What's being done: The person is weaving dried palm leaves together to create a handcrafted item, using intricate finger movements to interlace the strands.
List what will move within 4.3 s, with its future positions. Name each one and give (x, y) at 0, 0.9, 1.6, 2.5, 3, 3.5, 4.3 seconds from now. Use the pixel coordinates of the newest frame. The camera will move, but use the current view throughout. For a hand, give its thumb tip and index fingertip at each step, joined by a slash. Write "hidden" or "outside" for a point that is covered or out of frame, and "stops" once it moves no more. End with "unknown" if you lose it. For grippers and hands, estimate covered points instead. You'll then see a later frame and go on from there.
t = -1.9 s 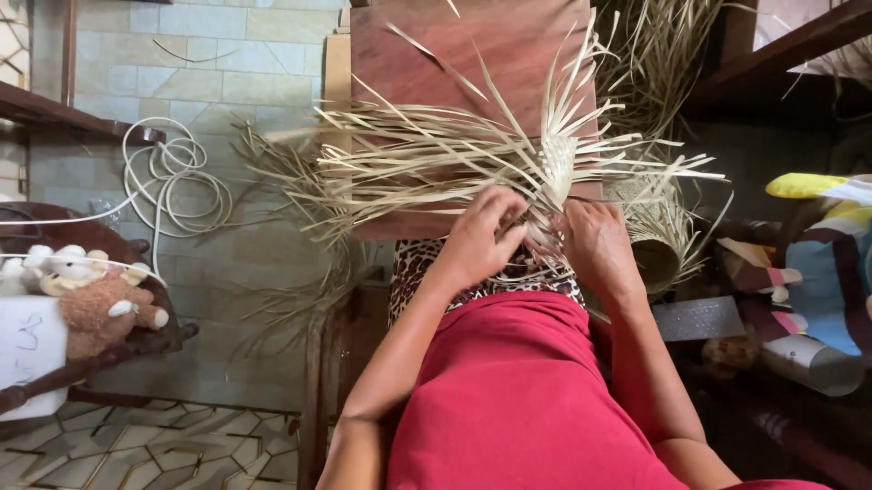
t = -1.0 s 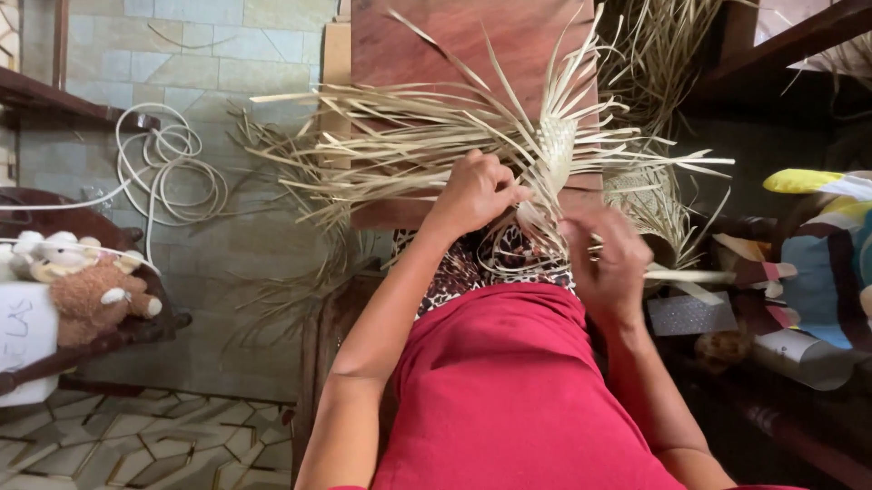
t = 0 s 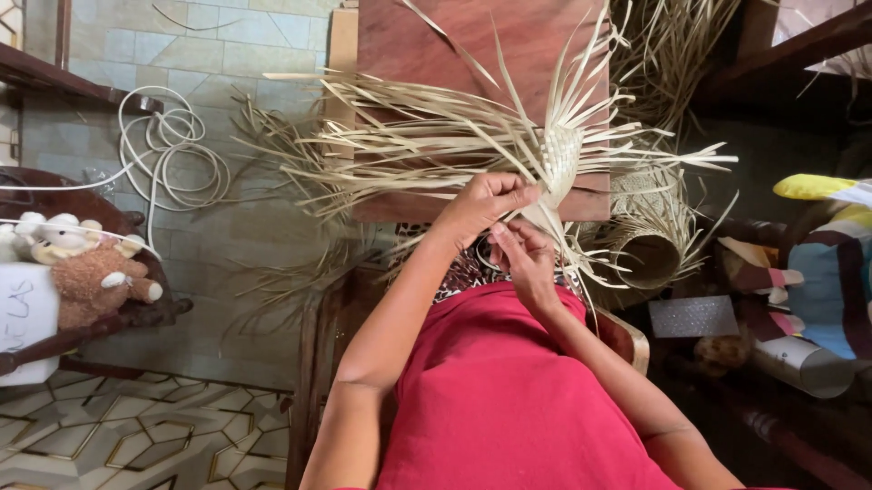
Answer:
left hand: (537, 191)/(528, 206) (534, 218)/(529, 221) (537, 195)/(514, 211) (544, 189)/(528, 213) (542, 214)/(540, 207) (532, 201)/(534, 206) (531, 196)/(513, 216)
right hand: (498, 222)/(490, 231) (490, 248)/(485, 247) (496, 240)/(488, 234) (507, 228)/(503, 229) (498, 238)/(495, 254) (567, 211)/(550, 207) (520, 255)/(512, 250)

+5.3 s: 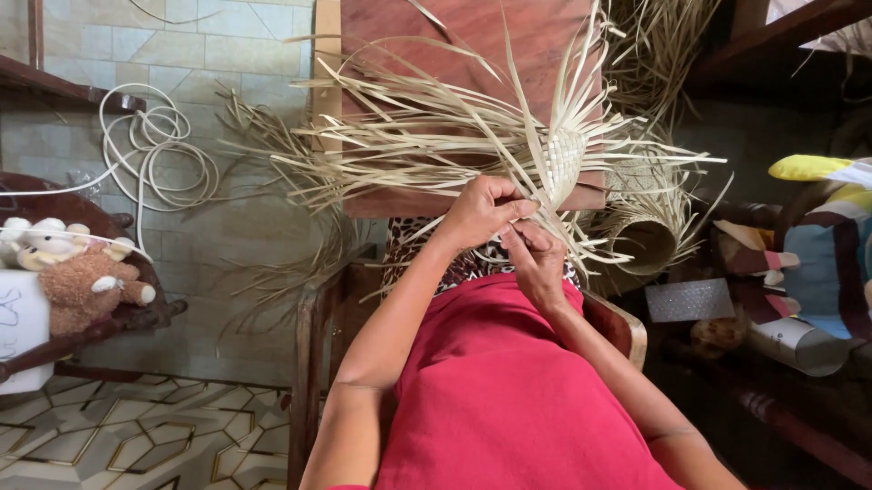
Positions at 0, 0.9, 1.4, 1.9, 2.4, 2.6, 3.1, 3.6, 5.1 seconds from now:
partly woven palm leaf piece: (560, 163) (556, 163) (555, 166) (552, 160) (547, 146) (543, 138) (534, 140) (531, 141) (506, 114)
left hand: (534, 211)/(525, 216) (536, 207)/(529, 214) (534, 210)/(529, 212) (527, 193)/(525, 209) (534, 182)/(527, 190) (525, 184)/(522, 190) (526, 187)/(526, 175) (535, 197)/(525, 180) (515, 165)/(504, 160)
right hand: (502, 229)/(501, 246) (496, 229)/(494, 238) (480, 240)/(506, 265) (485, 262)/(489, 247) (546, 178)/(541, 156) (540, 173)/(529, 153) (534, 177)/(528, 175) (540, 182)/(541, 183) (519, 142)/(516, 144)

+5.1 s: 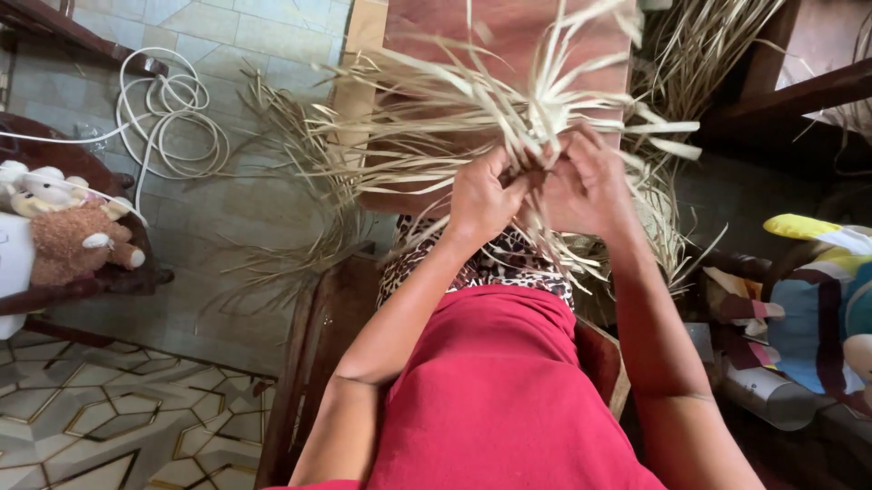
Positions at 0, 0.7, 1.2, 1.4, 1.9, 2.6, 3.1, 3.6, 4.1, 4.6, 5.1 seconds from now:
partly woven palm leaf piece: (542, 129) (541, 145) (541, 154) (538, 151) (531, 154) (533, 151) (532, 155) (532, 159) (542, 159) (540, 154) (538, 166)
left hand: (544, 180)/(534, 173) (536, 185)/(527, 191) (525, 175)/(519, 188) (517, 183)/(511, 179) (493, 196)/(499, 191) (484, 194)/(493, 189) (500, 189)/(490, 198) (507, 204)/(508, 211) (516, 207)/(519, 213) (518, 208)/(521, 213) (518, 205)/(526, 210)
right hand: (550, 158)/(547, 160) (536, 190)/(535, 189) (522, 253)/(524, 249) (539, 196)/(558, 229) (507, 204)/(539, 233) (516, 206)/(533, 223) (508, 210)/(525, 228) (517, 223)/(534, 236) (540, 196)/(520, 200) (532, 195)/(513, 187) (539, 214)/(527, 215)

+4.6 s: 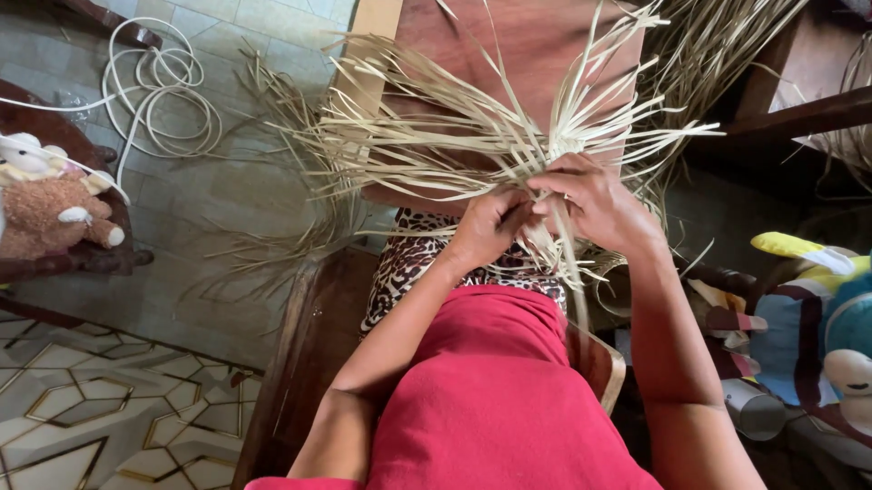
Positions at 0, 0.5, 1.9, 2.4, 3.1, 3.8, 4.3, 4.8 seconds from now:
partly woven palm leaf piece: (559, 155) (555, 167) (552, 177) (549, 171) (552, 180) (564, 182) (571, 174) (567, 174)
left hand: (532, 209)/(534, 214) (531, 205)/(538, 211) (538, 218)/(535, 230) (533, 223)/(531, 224) (532, 201)/(524, 218) (542, 209)/(533, 228) (535, 212)/(535, 205) (533, 191)/(527, 187)
right hand: (549, 196)/(530, 187) (553, 216)/(541, 216) (546, 187)/(543, 189) (543, 187)/(551, 190) (525, 259)/(541, 245) (580, 208)/(584, 198) (556, 204)/(553, 189) (519, 268)/(516, 254)

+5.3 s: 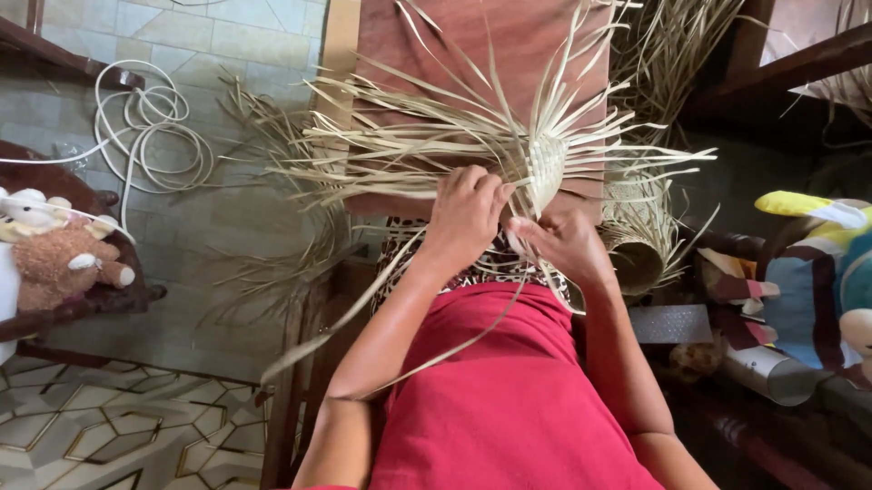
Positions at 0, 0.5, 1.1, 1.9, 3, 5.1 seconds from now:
partly woven palm leaf piece: (542, 167) (539, 167) (533, 150) (544, 166) (544, 162) (538, 167)
left hand: (510, 189)/(498, 184) (511, 204)/(508, 208) (514, 194)/(517, 201) (526, 204)/(533, 207) (530, 208)/(536, 226) (522, 208)/(520, 209)
right hand: (514, 225)/(538, 249) (510, 235)/(528, 252) (544, 191)/(548, 187) (540, 235)/(549, 238) (537, 197)/(538, 191) (700, 289)/(665, 200)

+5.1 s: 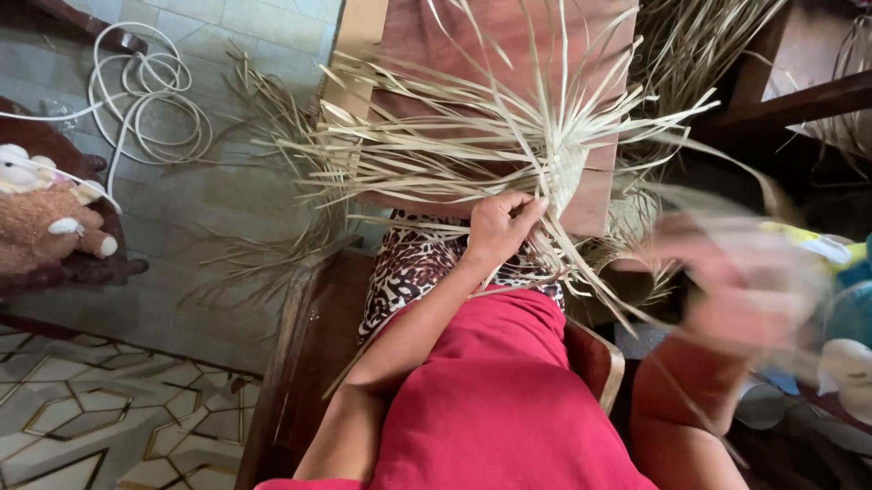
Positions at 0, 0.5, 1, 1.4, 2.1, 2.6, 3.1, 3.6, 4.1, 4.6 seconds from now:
partly woven palm leaf piece: (561, 166) (553, 156) (556, 152) (558, 144) (564, 149) (559, 164) (565, 166) (571, 165) (566, 157) (577, 176)
left hand: (542, 205)/(538, 207) (544, 200)/(542, 196) (549, 197)/(539, 192) (550, 193)/(540, 189) (517, 182)/(520, 179) (497, 212)/(500, 208) (531, 207)/(525, 200) (542, 200)/(542, 202) (543, 212)/(552, 210) (552, 205)/(555, 213)
right hand: (727, 298)/(696, 208) (525, 185)/(538, 156) (550, 185)/(542, 181) (550, 184)/(552, 177) (535, 222)/(546, 215) (545, 228)/(558, 229) (548, 233)/(560, 240) (581, 241)/(589, 217) (545, 191)/(547, 187) (563, 233)/(570, 227)

